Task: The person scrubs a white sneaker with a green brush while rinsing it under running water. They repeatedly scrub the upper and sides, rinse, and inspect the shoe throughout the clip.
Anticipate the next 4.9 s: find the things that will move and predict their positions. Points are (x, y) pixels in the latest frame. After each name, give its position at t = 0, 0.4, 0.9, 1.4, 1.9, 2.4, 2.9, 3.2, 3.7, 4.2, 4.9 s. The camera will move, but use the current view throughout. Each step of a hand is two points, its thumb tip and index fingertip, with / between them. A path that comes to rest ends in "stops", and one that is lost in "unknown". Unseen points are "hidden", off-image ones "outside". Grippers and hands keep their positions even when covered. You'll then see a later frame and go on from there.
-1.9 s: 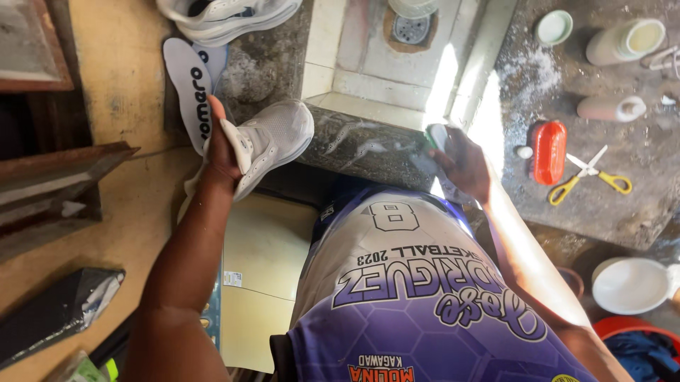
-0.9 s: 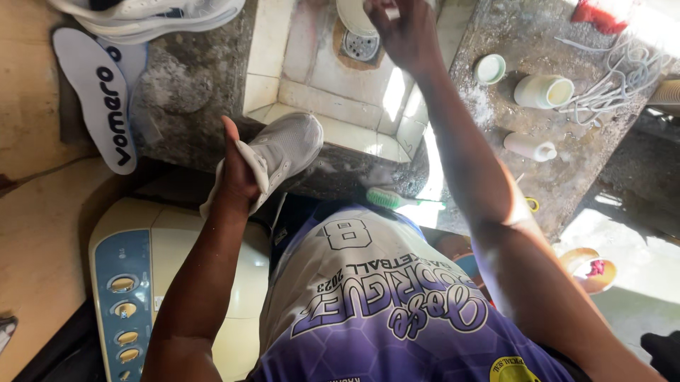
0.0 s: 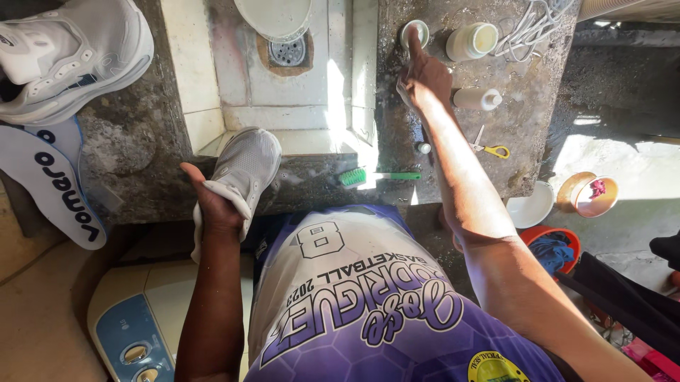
right hand: (409, 69)/(416, 24) (338, 159)/(315, 123) (303, 176)/(277, 141) (316, 158)/(303, 118) (406, 75)/(417, 34) (343, 146)/(323, 117) (301, 177)/(275, 142) (301, 178)/(278, 142) (407, 84)/(420, 41) (420, 67)/(421, 33) (308, 178)/(280, 141)

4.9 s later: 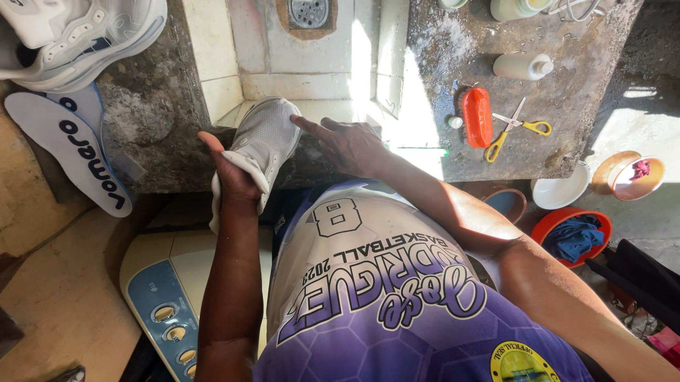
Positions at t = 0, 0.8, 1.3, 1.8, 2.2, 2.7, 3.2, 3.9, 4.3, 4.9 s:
white mesh sneaker: (260, 151) (244, 154) (187, 159) stops
white mesh sneaker with navy swoosh: (80, 40) (80, 40) (80, 40) (80, 40) (70, 11) (67, 10) (161, 76) (312, 159) (311, 147) (314, 152)
left hand: (201, 136)/(267, 121) (181, 141)/(239, 140) (87, 183)/(168, 163) outside/(7, 138) outside outside outside/(40, 40) (264, 149)/(308, 142) (255, 129)/(309, 127) (249, 111)/(311, 124)
right hand: (324, 153)/(294, 112) (394, 160)/(392, 132) (405, 162)/(393, 132) (402, 166)/(394, 134) (408, 173)/(398, 138) (404, 172)/(400, 140) (407, 159)/(413, 119) (450, 47)/outside (443, 29)/outside (403, 146)/(383, 110)

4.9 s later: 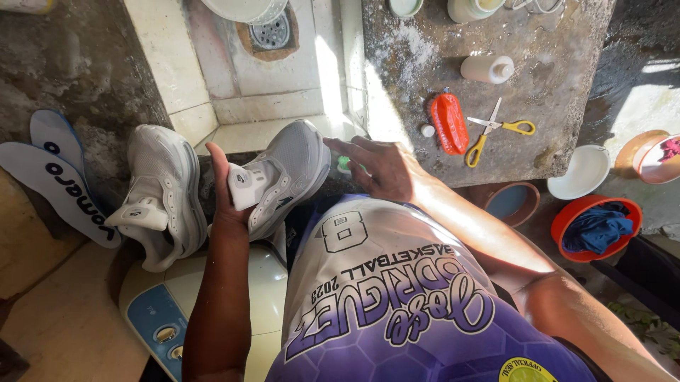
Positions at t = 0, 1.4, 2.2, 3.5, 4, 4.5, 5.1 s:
white mesh sneaker with navy swoosh: (278, 178) (280, 173) (281, 179) (295, 172) (294, 167) (299, 167) (303, 157)
green and white scrub brush: (346, 164) (346, 164) hidden (347, 108) (328, 54) (341, 70) (358, 89)
left hand: (207, 147)/(275, 150) (208, 142)/(277, 145) (208, 144)/(276, 146) (246, 158)/(296, 145) (253, 151)/(299, 138) (264, 154)/(304, 143) (256, 147)/(305, 134)
right hand: (355, 167)/(326, 135) (385, 79)/(379, 36) (346, 164)/(324, 122) (352, 103)/(346, 78) (330, 60)/(338, 28) (253, 16)/(270, 26) (363, 106)/(362, 68)

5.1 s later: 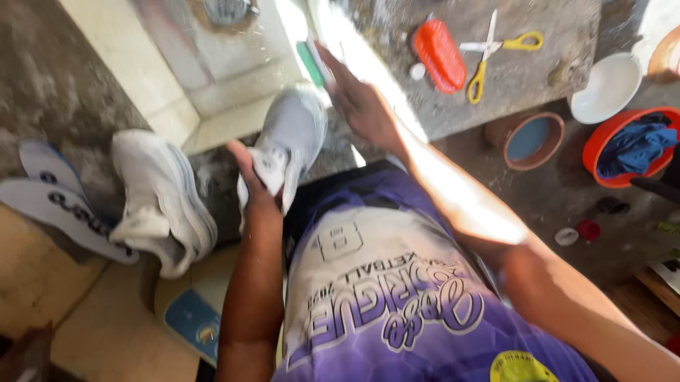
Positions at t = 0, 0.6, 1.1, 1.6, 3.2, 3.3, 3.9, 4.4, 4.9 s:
green and white scrub brush: (319, 72) (339, 129) (321, 108) (323, 83) hidden (251, 26) (341, 120) (339, 136) (313, 98)
left hand: (232, 149)/(285, 126) (234, 146)/(286, 130) (235, 144)/(289, 127) (237, 138)/(292, 119) (248, 143)/(298, 125) (248, 142)/(297, 124) (244, 140)/(295, 124) (243, 139)/(296, 123) (239, 138)/(294, 120)
right hand: (328, 90)/(320, 47) (331, 121)/(322, 85) (337, 124)/(331, 92) (338, 123)/(331, 77) (237, 15)/(245, 7) (263, 31)/(258, 7) (339, 124)/(330, 79) (335, 129)/(320, 82) (341, 128)/(327, 76)

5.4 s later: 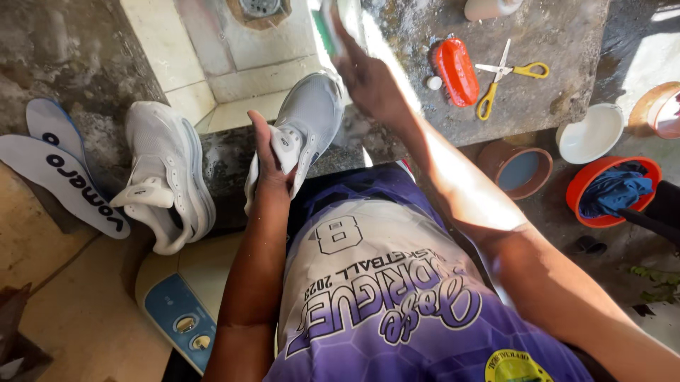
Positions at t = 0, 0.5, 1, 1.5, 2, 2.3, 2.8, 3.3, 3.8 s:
white mesh sneaker with navy swoosh: (300, 133) (308, 166) (315, 169) (308, 167) (305, 160) (307, 162) (301, 158) (282, 145) (285, 153)
green and white scrub brush: (331, 40) (359, 64) (353, 38) (348, 70) (336, 47) (342, 60) (341, 68) (342, 45) (361, 77)
left hand: (244, 122)/(304, 110) (210, 175)/(305, 110) (214, 165)/(333, 99) (202, 169)/(330, 97) (196, 167)/(305, 96) (198, 167)/(294, 99) (192, 181)/(264, 120) (199, 176)/(263, 124) (197, 179)/(255, 126)
right hand: (335, 68)/(338, 21) (346, 156)/(370, 25) (355, 94)/(346, 10) (350, 155)/(339, 21) (343, 94)/(327, 21) (344, 128)/(331, 27) (342, 156)/(333, 29) (359, 69)/(335, 18) (369, 96)/(366, 54)

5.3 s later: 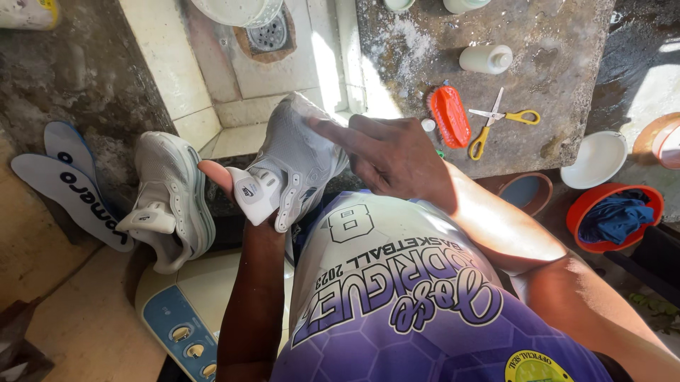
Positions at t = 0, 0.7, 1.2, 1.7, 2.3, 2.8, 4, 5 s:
white mesh sneaker: (170, 199) (170, 199) (170, 199) (170, 199) (170, 199) (170, 199) (209, 207) (262, 184)
white mesh sneaker with navy swoosh: (292, 162) (299, 161) (296, 160) (295, 164) (51, 141) (87, 122) (54, 140) (54, 140)
left hand: (234, 168)/(269, 99) (216, 174)/(242, 109) (214, 176)/(233, 115) (194, 186)/(203, 132) outside outside/(38, 96) (112, 236)/(188, 178) (207, 192)/(262, 159)
right hand: (357, 161)/(311, 114) (406, 59)/outside (402, 45)/outside (359, 165)/(317, 119) (376, 166)/(367, 139) (391, 166)/(389, 139) (396, 154)/(391, 125) (384, 155)/(375, 123)

